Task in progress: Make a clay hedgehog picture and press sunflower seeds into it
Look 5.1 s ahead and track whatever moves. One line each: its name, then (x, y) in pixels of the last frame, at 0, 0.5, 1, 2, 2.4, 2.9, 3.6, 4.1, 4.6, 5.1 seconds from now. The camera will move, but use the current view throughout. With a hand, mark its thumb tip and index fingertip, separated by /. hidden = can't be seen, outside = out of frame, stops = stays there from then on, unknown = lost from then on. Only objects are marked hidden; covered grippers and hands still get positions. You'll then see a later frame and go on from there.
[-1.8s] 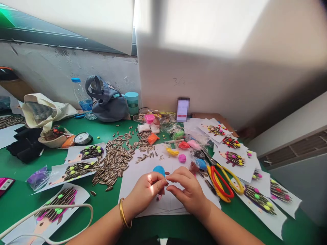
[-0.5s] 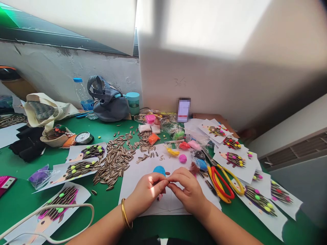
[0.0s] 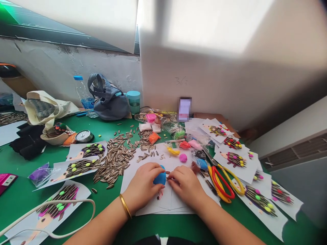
pink plastic sculpting tool: hidden hidden hidden hidden hidden hidden (196, 187) (197, 182) (178, 181) (182, 190)
left hand: (161, 184)/(166, 173) (163, 186)/(169, 180) (157, 177)/(164, 167) (166, 204)/(169, 164) (156, 188)/(164, 163) (159, 194)/(168, 169) (157, 215)/(164, 201) (162, 222)/(163, 197) (164, 193)/(170, 186) (160, 195)/(166, 185)
right hand: (171, 179)/(169, 179) (172, 181)/(168, 180) (173, 185)/(167, 181) (183, 182)/(172, 163) (185, 178)/(176, 167) (178, 188)/(167, 182) (211, 191)/(207, 189) (211, 196)/(202, 191) (184, 182)/(177, 179) (180, 188)/(175, 190)

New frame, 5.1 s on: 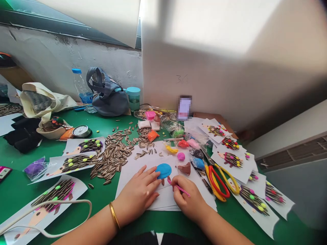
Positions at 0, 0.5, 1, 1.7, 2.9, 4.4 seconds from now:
pink plastic sculpting tool: (178, 188) (175, 189) (173, 192) (172, 196) (165, 199) (179, 185)
left hand: (156, 192)/(163, 182) (157, 196)/(164, 182) (158, 196)/(164, 183) (157, 197)/(160, 188) (156, 195)/(156, 193) (156, 193)/(166, 182)
right hand: (176, 186)/(171, 187) (174, 188)/(169, 190) (171, 188)/(166, 190) (170, 193)/(165, 194) (164, 192)/(163, 196) (175, 183)/(171, 186)

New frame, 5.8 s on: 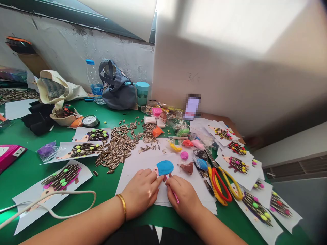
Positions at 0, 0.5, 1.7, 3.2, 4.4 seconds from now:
left hand: (157, 188)/(164, 178) (158, 188)/(166, 180) (160, 193)/(167, 180) (164, 196)/(169, 173) (165, 195)/(166, 183)
right hand: (170, 186)/(166, 188) (172, 190)/(168, 193) (175, 186)/(170, 187) (177, 183)/(172, 185) (172, 187)/(168, 190)

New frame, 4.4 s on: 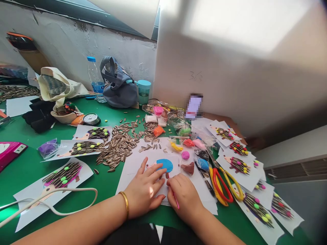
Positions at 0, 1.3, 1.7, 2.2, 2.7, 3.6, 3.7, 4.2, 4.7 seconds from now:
left hand: (165, 195)/(167, 183) (159, 191)/(161, 185) (160, 192)/(161, 186) (158, 193)/(161, 186) (159, 192)/(161, 186) (159, 192)/(164, 175) (159, 191)/(165, 176) (159, 189)/(162, 181) (159, 189)/(162, 184)
right hand: (173, 187)/(168, 189) (175, 190)/(169, 191) (170, 185)/(167, 189) (166, 188)/(163, 188) (172, 185)/(166, 186) (169, 187)/(165, 189) (170, 186)/(166, 188) (168, 188)/(165, 192) (172, 186)/(169, 189)

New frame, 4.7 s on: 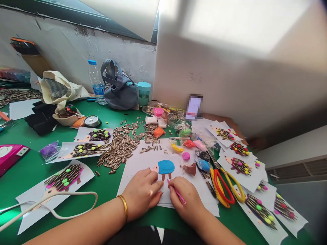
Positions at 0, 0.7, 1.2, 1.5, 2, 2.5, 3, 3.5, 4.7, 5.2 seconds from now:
pink plastic sculpting tool: (176, 191) (177, 186) (177, 183) (178, 182) (183, 178) (186, 182) (183, 188) (185, 182) stops
left hand: (160, 191)/(163, 186) (159, 189)/(162, 187) (159, 188)/(160, 189) (159, 189)/(160, 188) (160, 192)/(166, 179) (163, 194)/(168, 177) (165, 197)/(170, 181) (169, 198)/(173, 180) (172, 171)/(173, 154) (158, 175)/(163, 165)
right hand: (173, 187)/(170, 191) (173, 185)/(169, 185) (174, 182)/(172, 184) (175, 181)/(172, 182) (179, 176)/(177, 177) (183, 179)/(181, 182) (180, 184)/(177, 186) (181, 177)/(179, 181) (181, 176)/(179, 179) (180, 179)/(177, 180)

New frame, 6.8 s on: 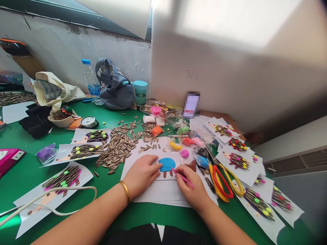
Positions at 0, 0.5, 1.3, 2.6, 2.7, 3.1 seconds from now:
pink plastic sculpting tool: (183, 178) (184, 173) (186, 173) (179, 187) (180, 186) (180, 189)
left hand: (158, 172)/(162, 166) (169, 185)/(172, 165) (173, 191)/(174, 165) (170, 192)/(170, 183) stops
right hand: (178, 174)/(174, 174) (180, 171)/(177, 169) (182, 171)/(179, 169) (178, 181)/(174, 183) (179, 181)/(175, 184) (179, 183)/(176, 187)

